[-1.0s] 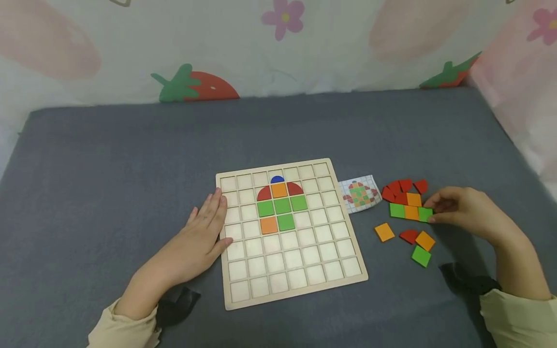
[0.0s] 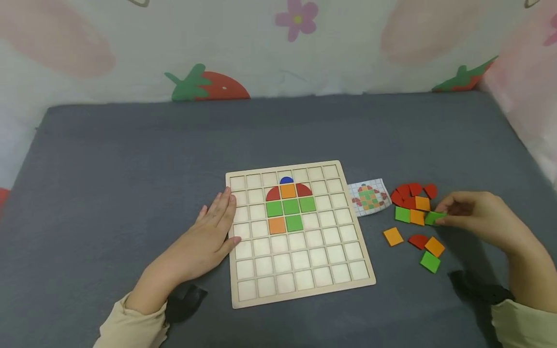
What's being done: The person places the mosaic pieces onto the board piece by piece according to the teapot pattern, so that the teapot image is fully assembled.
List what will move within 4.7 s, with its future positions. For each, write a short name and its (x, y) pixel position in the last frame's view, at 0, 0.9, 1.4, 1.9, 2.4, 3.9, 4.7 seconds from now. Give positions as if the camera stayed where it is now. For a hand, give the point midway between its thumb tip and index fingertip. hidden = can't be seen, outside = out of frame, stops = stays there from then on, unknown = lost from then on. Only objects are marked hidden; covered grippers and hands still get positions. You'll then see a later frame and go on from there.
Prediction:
right hand: (421, 215) (417, 218) (415, 218) (414, 218) (415, 217) (399, 207) unknown

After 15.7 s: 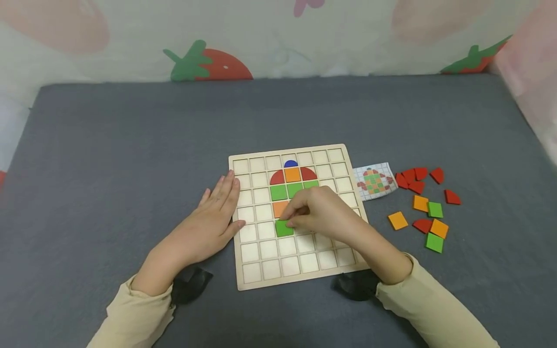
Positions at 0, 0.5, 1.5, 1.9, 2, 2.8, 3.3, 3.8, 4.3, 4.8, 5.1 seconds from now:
right hand: (282, 220) (283, 219) (394, 205) (406, 200) (409, 199) (410, 203) (409, 205) (409, 206) (409, 203) (406, 206) (404, 207)

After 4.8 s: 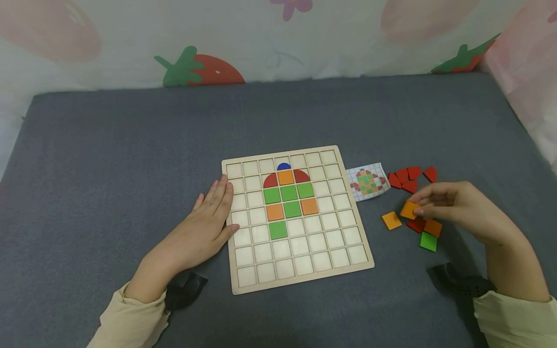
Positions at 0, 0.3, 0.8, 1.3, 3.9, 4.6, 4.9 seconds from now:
orange square tile: (410, 210) (408, 212) (401, 216) (374, 224) (296, 228) stops
right hand: (399, 205) (397, 206) (390, 210) (364, 219) (294, 221) (296, 218) (299, 217)

